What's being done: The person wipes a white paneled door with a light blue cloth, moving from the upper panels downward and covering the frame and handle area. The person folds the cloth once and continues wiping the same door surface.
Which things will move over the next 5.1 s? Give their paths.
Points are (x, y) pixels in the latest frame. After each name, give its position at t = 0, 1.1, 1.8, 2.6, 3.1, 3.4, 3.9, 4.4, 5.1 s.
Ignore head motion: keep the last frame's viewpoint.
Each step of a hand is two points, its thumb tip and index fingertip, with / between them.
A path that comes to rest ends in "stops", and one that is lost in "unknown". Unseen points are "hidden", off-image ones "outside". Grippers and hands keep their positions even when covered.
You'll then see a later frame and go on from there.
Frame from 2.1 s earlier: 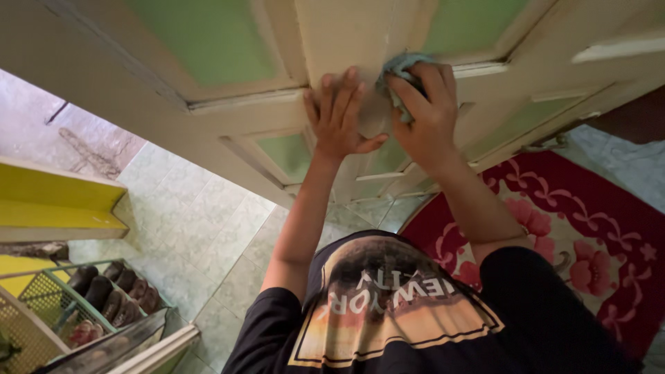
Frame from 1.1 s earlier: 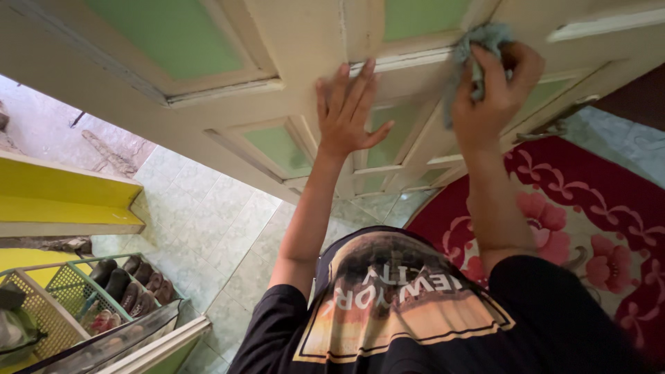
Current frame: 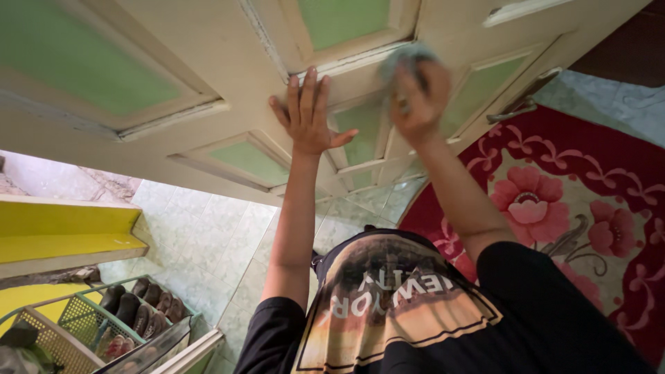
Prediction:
light blue cloth: (405, 64) (355, 56) (442, 125) (458, 201) (483, 196) (481, 203) (467, 180) (540, 64) (418, 91)
left hand: (357, 126)/(323, 76) (370, 118)/(341, 67) (381, 112)/(360, 79) (443, 205)/(438, 158) (475, 204)/(464, 190) (470, 200)/(465, 184) (459, 160)/(447, 138) (395, 108)/(357, 95) (380, 113)/(345, 101)
right hand: (401, 85)/(404, 62) (362, 84)/(359, 47) (482, 109)/(482, 91) (470, 185)/(453, 172) (501, 185)/(485, 178) (503, 183)/(499, 186) (487, 169)/(472, 158) (493, 101)/(539, 68) (401, 96)/(405, 72)

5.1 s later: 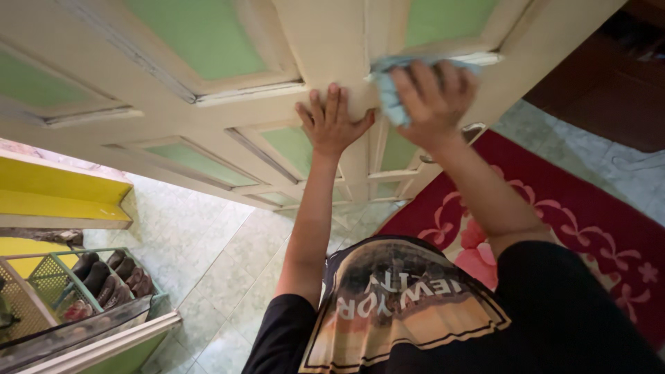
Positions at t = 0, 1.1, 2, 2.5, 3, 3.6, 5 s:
light blue cloth: (410, 83) (364, 28) (409, 53) (499, 61) outside (534, 45) (467, 123)
left hand: (372, 106)/(339, 85) (373, 116)/(337, 103) (390, 161)/(363, 131) (404, 174)/(384, 137) (449, 131)/(432, 95) (463, 92)/(458, 52) (434, 103)/(430, 64)
right hand: (394, 86)/(402, 62) (341, 61)/(322, 22) (369, 80)/(396, 47) (461, 74)/(504, 50) (512, 8)/outside (506, 68)/(484, 61) (452, 152)/(436, 128)

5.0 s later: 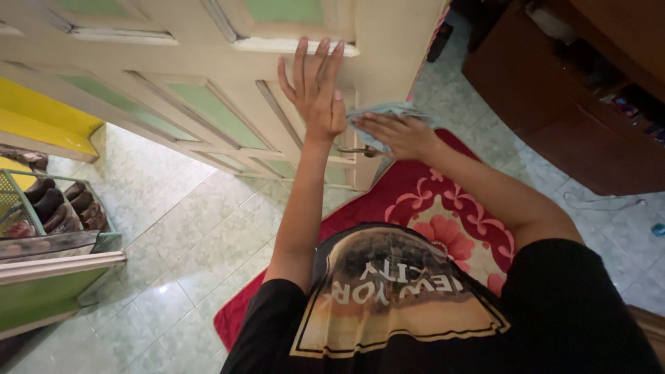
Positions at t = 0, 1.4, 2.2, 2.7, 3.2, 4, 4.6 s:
light blue cloth: (387, 123) (417, 85) (421, 104) (413, 96) (421, 131) (415, 107) (371, 91)
left hand: (336, 89)/(337, 45) (301, 151)/(302, 119) (298, 160)/(305, 132) (305, 167)/(314, 140) (324, 168)/(335, 145) (319, 167)/(330, 145) (329, 145)/(334, 117)
right hand: (368, 148)/(356, 120) (383, 104)/(397, 72) (424, 103)/(457, 91) (392, 105)/(416, 85) (410, 138)/(420, 129) (410, 111)/(417, 98) (350, 87)/(348, 78)

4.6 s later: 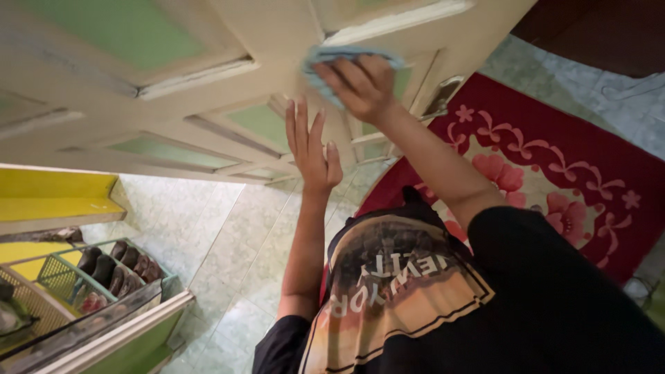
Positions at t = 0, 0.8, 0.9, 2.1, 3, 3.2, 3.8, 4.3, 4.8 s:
light blue cloth: (348, 69) (477, 52) (496, 35) (483, 95) (466, 138) (435, 173) (343, 216) (317, 218) (353, 153)
left hand: (328, 139)/(322, 109) (393, 72)/(382, 46) (394, 72)/(382, 46) (415, 82)/(405, 59) (441, 152)/(425, 137) (420, 172)/(408, 160) (326, 236)/(304, 226) (326, 229)/(323, 216) (393, 162)/(359, 146)
right hand: (326, 74)/(320, 65) (468, 68)/(489, 39) (482, 52)/(507, 23) (474, 115)/(458, 104) (474, 139)/(462, 124) (442, 171)/(432, 160) (356, 214)/(347, 198) (339, 251)/(320, 221) (474, 178)/(441, 162)

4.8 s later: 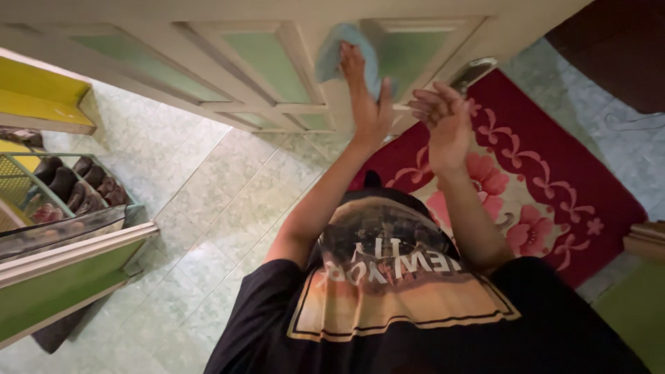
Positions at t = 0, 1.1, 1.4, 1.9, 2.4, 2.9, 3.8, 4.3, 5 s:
light blue cloth: (347, 56) (405, 69) (380, 64) (304, 67) (302, 12) (306, 11) (319, 9) (396, 10) (191, 5)
left hand: (387, 78)/(356, 49) (435, 88)/(451, 62) (397, 80)/(409, 55) (335, 75)/(320, 61) (350, 32)/outside (353, 24)/outside (370, 45)/outside (422, 51)/(433, 4) (243, 16)/outside
right hand: (467, 104)/(436, 87) (513, 104)/(478, 96) (507, 108)/(471, 100) (451, 95)/(421, 92) (394, 73)/(365, 74) (395, 66)/(366, 69) (405, 60)/(377, 59) (442, 68)/(425, 63) (419, 86)/(403, 79)

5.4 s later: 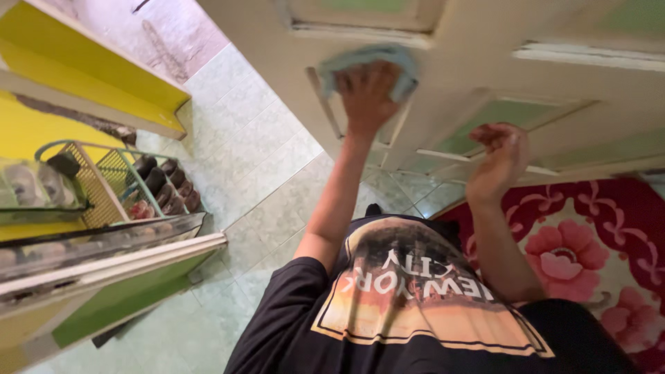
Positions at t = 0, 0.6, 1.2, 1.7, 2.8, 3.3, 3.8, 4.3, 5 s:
light blue cloth: (369, 69) (347, 62) (411, 60) (450, 137) (531, 53) (520, 15) (510, 22) (513, 59) (547, 71)
left hand: (407, 83)/(394, 63) (390, 82)/(373, 50) (450, 78)/(438, 41) (428, 117)/(442, 114) (457, 68)/(444, 34) (453, 65)/(439, 31) (453, 67)/(439, 33) (452, 69)/(441, 36) (462, 65)/(449, 32)
right hand: (515, 139)/(496, 129) (483, 132)/(462, 128) (489, 131)/(473, 124) (468, 152)/(465, 128) (505, 48)/(523, 24) (510, 39)/(510, 8) (501, 49)/(507, 20) (482, 71)/(503, 50) (498, 80)/(513, 55)

